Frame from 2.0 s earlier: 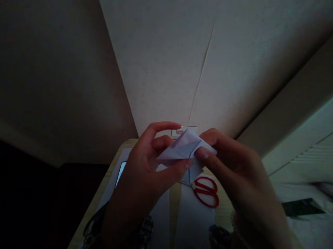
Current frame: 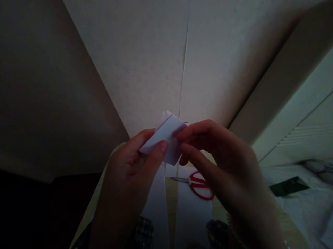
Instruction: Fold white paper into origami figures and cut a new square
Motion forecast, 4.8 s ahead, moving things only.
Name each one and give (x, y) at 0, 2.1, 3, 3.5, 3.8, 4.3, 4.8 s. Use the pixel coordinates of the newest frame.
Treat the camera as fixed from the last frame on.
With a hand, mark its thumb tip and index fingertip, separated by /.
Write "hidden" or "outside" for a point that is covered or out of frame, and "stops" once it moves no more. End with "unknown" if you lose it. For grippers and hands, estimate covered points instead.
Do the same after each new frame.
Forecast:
folded white origami paper: (166, 138) (165, 155) (160, 145) (164, 143) (162, 142) (164, 143) (169, 142)
left hand: (171, 140)/(173, 135) (167, 148)/(159, 133) (163, 142)/(151, 128) (171, 144)/(160, 131) (171, 141)/(160, 130) (173, 143)/(165, 130) (176, 142)/(169, 131)

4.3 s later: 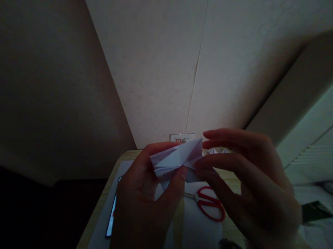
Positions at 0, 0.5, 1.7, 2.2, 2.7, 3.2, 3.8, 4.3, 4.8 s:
folded white origami paper: (181, 161) (185, 160) (186, 159) (185, 159) (176, 161) (177, 166) (170, 162) (172, 162) (174, 163)
left hand: (190, 162)/(183, 149) (193, 161)/(186, 150) (192, 162)/(182, 149) (192, 157)/(178, 148) (184, 156)/(171, 148) (187, 160)/(173, 144) (183, 156)/(164, 143) (184, 159)/(163, 145) (186, 156)/(166, 149)
right hand: (201, 164)/(198, 168) (201, 162)/(198, 163) (203, 158)/(202, 163) (200, 162)/(200, 171) (200, 159)/(205, 171) (197, 158)/(203, 171) (196, 160)/(201, 168) (198, 158)/(204, 170) (202, 160)/(212, 179)

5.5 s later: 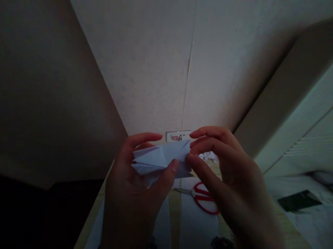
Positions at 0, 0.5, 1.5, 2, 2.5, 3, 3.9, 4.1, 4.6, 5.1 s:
folded white origami paper: (164, 161) (167, 170) (173, 176) (167, 176) (181, 181) (188, 188) (184, 185) (182, 184) stops
left hand: (176, 157)/(159, 141) (179, 161)/(173, 149) (178, 168)/(174, 158) (175, 163)/(168, 152) (189, 170)/(182, 156) (193, 180)/(183, 153) (197, 172)/(179, 149) (195, 174)/(178, 150) stops
right hand: (187, 154)/(189, 163) (191, 157)/(190, 163) (181, 159)/(185, 172) (191, 169)/(189, 165) (189, 163)/(189, 167) (190, 166)/(196, 179) (189, 166)/(190, 176) (186, 165)/(186, 173) (184, 167)/(187, 172) (185, 161)/(186, 162)

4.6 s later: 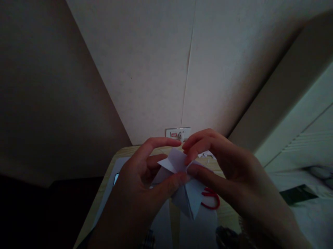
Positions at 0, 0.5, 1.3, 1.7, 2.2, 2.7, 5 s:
folded white origami paper: (182, 178) (182, 178) (179, 174) (179, 173) (167, 165) (169, 165) (186, 178)
left hand: (194, 171)/(180, 147) (195, 172)/(180, 145) (189, 174)/(171, 133) (182, 173)/(162, 130) (179, 158)/(158, 130) (177, 169)/(160, 130) (199, 174)/(175, 135)
right hand: (185, 164)/(188, 169) (186, 157)/(187, 158) (187, 155)/(190, 150) (184, 155)/(196, 164) (184, 161)/(189, 163) (189, 159)/(199, 168) (207, 191)/(197, 183)

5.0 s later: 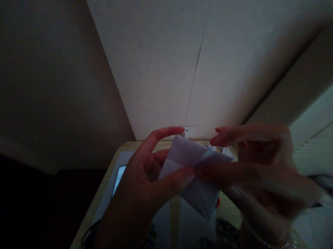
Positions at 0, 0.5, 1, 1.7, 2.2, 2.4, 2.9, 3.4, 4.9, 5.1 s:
folded white origami paper: (193, 171) (179, 158) (181, 159) (179, 161) (178, 161) (178, 160) (181, 160) (182, 164) (174, 158) (171, 155)
left hand: (206, 169)/(183, 130) (185, 155)/(161, 125) (189, 155)/(166, 127) (194, 156)/(172, 129) (193, 158)/(174, 131) (194, 155)/(176, 133) (194, 153)/(173, 129) (194, 158)/(173, 131) (185, 152)/(170, 130) (181, 152)/(165, 129)
right hand: (213, 184)/(204, 176) (200, 160)/(200, 161) (197, 154)/(203, 166) (194, 155)/(200, 167) (195, 148)/(196, 166) (188, 150)/(192, 168) (194, 146)/(205, 173) (191, 152)/(198, 174) (184, 153)/(190, 164) (184, 157)/(193, 168)

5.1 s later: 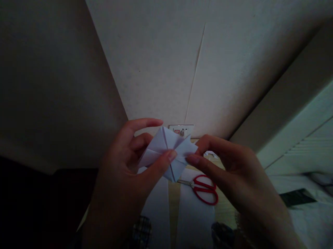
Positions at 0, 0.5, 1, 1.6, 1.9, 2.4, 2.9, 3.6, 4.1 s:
folded white origami paper: (170, 152) (179, 156) (176, 157) (181, 159) (161, 142) (166, 146) (176, 148) (177, 145) (173, 144)
left hand: (179, 148)/(163, 126) (189, 152)/(178, 132) (186, 153)/(178, 138) (189, 157)/(179, 133) (168, 136)/(151, 120) (173, 141)/(161, 125) (183, 140)/(167, 126) (183, 140)/(167, 129) (179, 143)/(163, 129)
right hand: (183, 154)/(191, 165) (188, 147)/(193, 157) (183, 157)/(187, 160) (187, 151)/(193, 151) (179, 175)/(191, 149) (194, 162)/(191, 159) (204, 162)/(204, 163) (200, 157)/(201, 157) (199, 156)/(207, 161)

